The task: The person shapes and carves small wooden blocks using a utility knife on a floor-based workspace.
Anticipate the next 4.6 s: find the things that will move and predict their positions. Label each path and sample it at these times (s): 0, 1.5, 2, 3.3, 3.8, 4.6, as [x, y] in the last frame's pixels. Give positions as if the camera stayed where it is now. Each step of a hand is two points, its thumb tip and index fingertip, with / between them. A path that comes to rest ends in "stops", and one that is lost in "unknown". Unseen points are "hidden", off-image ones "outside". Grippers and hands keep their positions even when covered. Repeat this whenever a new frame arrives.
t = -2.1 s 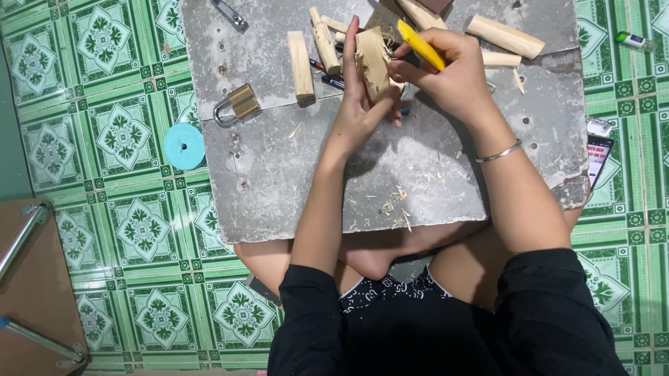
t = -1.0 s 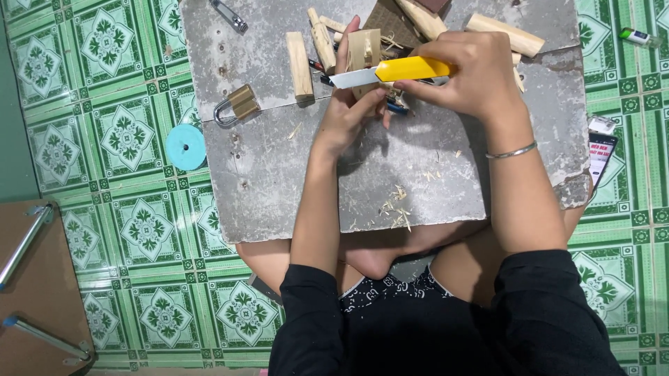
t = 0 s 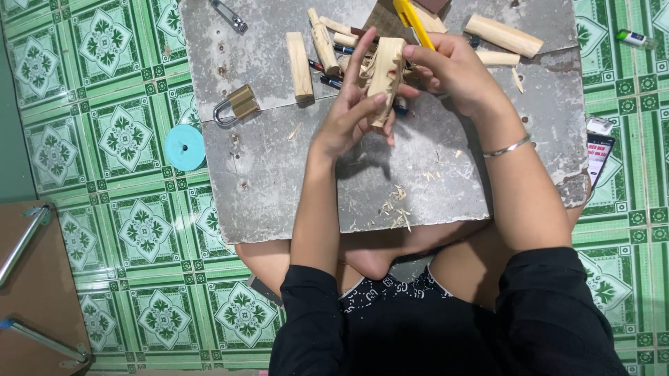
yellow utility knife: [412, 21] [401, 83] [392, 86] stops
partly carved wooden block: [385, 79] [365, 66] [354, 65] stops
left hand: [389, 103]/[369, 31] [389, 104]/[350, 26] [384, 103]/[344, 37] [381, 95]/[334, 32] stops
right hand: [409, 51]/[413, 64] [417, 97]/[421, 67] [401, 99]/[414, 68] [395, 92]/[406, 59] stops

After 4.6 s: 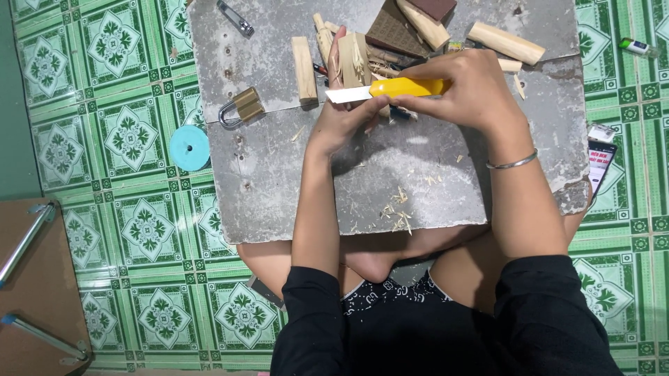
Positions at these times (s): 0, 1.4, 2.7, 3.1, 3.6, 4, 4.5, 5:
yellow utility knife: [389, 89] [385, 85] [380, 79] [376, 77] [373, 73] [376, 75] [377, 78] [375, 73]
partly carved wooden block: [355, 65] [355, 66] [348, 62] stops
left hand: [387, 105]/[338, 33] [384, 97]/[343, 38] [375, 88]/[346, 41] [374, 83]/[329, 29] [369, 83]/[351, 50] [374, 84]/[330, 37] [380, 84]/[335, 27] [376, 75]/[325, 27]
right hand: [398, 99]/[411, 70] [395, 94]/[405, 67] [385, 86]/[399, 63] [384, 84]/[396, 62] [383, 82]/[395, 60] [388, 83]/[399, 64] [387, 87]/[395, 66] [384, 84]/[393, 61]

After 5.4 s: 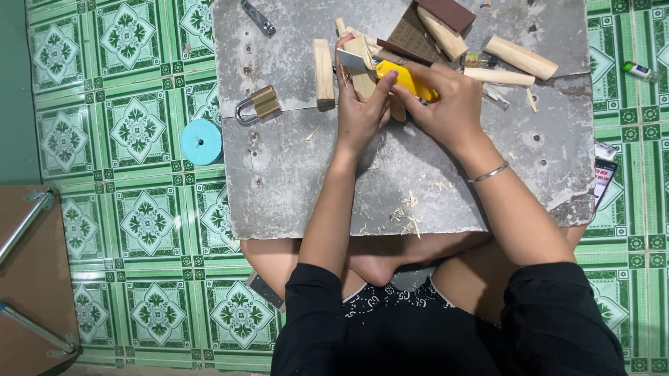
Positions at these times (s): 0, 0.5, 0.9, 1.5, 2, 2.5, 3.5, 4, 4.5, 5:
yellow utility knife: [390, 74] [390, 74] [395, 76] [469, 33] [461, 32] [491, 25] [461, 30] [449, 36] [432, 82] [408, 114]
partly carved wooden block: [361, 68] [360, 69] [366, 73] [360, 75] [384, 68] [432, 81] [415, 81] [394, 69] [371, 82] [372, 79]
left hand: [391, 77]/[352, 35] [392, 77]/[346, 36] [401, 83]/[348, 33] [347, 72]/[388, 69] [366, 91]/[363, 45] [428, 120]/[425, 76] [397, 84]/[415, 86] [391, 84]/[390, 69] [375, 84]/[379, 53] [364, 81]/[382, 74]
right hand: [395, 86]/[407, 65] [394, 86]/[407, 67] [404, 88]/[414, 71] [421, 71]/[436, 68] [420, 64]/[422, 62] [451, 50]/[444, 42] [430, 70]/[440, 68] [416, 82]/[418, 55] [443, 99]/[431, 90] [423, 128]/[415, 112]

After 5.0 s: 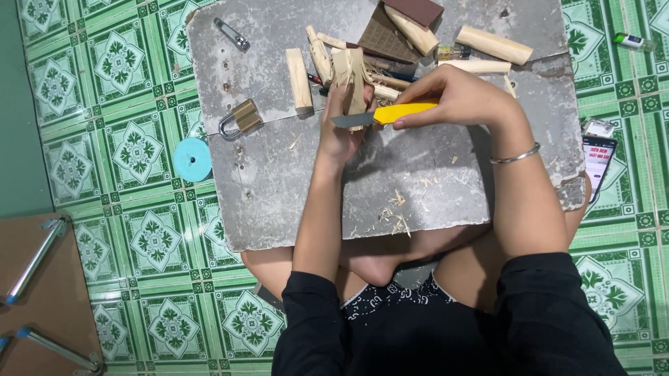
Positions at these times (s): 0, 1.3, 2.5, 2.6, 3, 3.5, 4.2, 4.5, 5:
yellow utility knife: [389, 115] [385, 97] [384, 91] [384, 91] [383, 86] [377, 79] [391, 70] [414, 66] [394, 91]
partly carved wooden block: [351, 84] [353, 79] [350, 78] [350, 78] [348, 77] [343, 74] [360, 74] [351, 75] [359, 67]
left hand: [344, 86]/[361, 78] [380, 111]/[347, 56] [377, 100]/[363, 73] [377, 100]/[374, 91] [376, 94]/[371, 89] [370, 87]/[349, 65] [369, 95]/[349, 53] [357, 98]/[348, 51] [382, 107]/[333, 42]
right hand: [405, 127]/[396, 112] [391, 105]/[397, 83] [391, 100]/[398, 77] [391, 99]/[397, 77] [390, 97]/[395, 72] [382, 85]/[391, 69] [399, 81]/[396, 87] [418, 65]/[413, 91] [401, 105]/[410, 78]

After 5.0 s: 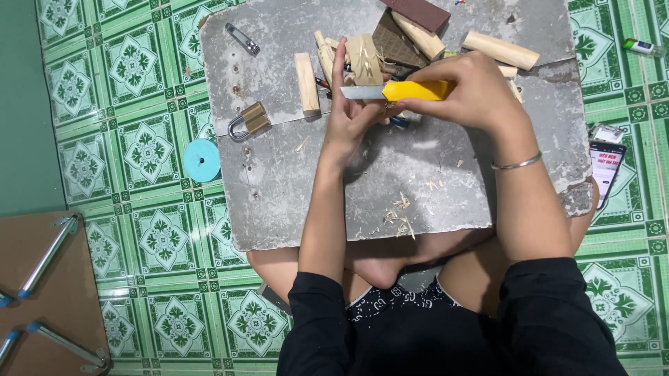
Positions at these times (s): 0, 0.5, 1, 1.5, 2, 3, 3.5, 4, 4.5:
yellow utility knife: [399, 92] [400, 88] [395, 93] [393, 91] [393, 92] [449, 40] [429, 35] [435, 43] [424, 43]
partly carved wooden block: [365, 68] [369, 74] [365, 77] [364, 76] [364, 76] [376, 89] [361, 65] [342, 77] [347, 82]
left hand: [387, 107]/[339, 42] [389, 110]/[349, 46] [393, 105]/[351, 41] [390, 104]/[349, 42] [391, 104]/[351, 42] [354, 99]/[360, 82] [365, 93]/[343, 61] [327, 80]/[339, 49] [334, 82]/[350, 56]
right hand: [405, 105]/[415, 79] [405, 99]/[417, 73] [399, 103]/[411, 77] [399, 101]/[410, 75] [398, 102]/[407, 75] [429, 70]/[407, 51] [392, 80]/[388, 64] [455, 27]/[398, 42] [432, 34]/[400, 55]

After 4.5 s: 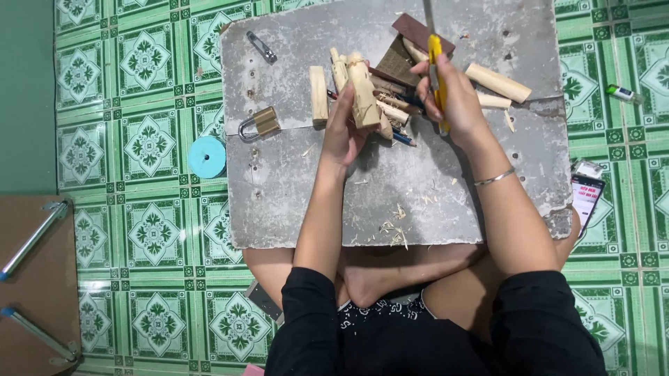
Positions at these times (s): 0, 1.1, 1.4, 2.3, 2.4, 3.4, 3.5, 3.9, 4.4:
yellow utility knife: [436, 63] [424, 53] [424, 54] [398, 96] [395, 98] [400, 89] [395, 103] stops
partly carved wooden block: [362, 92] [358, 98] [355, 102] [363, 111] stops
left hand: [350, 90]/[366, 68] [343, 89]/[361, 73] [341, 94]/[357, 76] [359, 102]/[368, 65] [370, 100]/[367, 66] [379, 107]/[372, 74] [375, 112]/[366, 67] [387, 109]/[373, 67] [393, 112]/[379, 69]
right hand: [444, 55]/[412, 71] [431, 59]/[408, 90] [427, 68]/[406, 70] [403, 107]/[412, 95] [402, 108]/[409, 96] [406, 99]/[413, 90] [399, 113]/[411, 94] stops

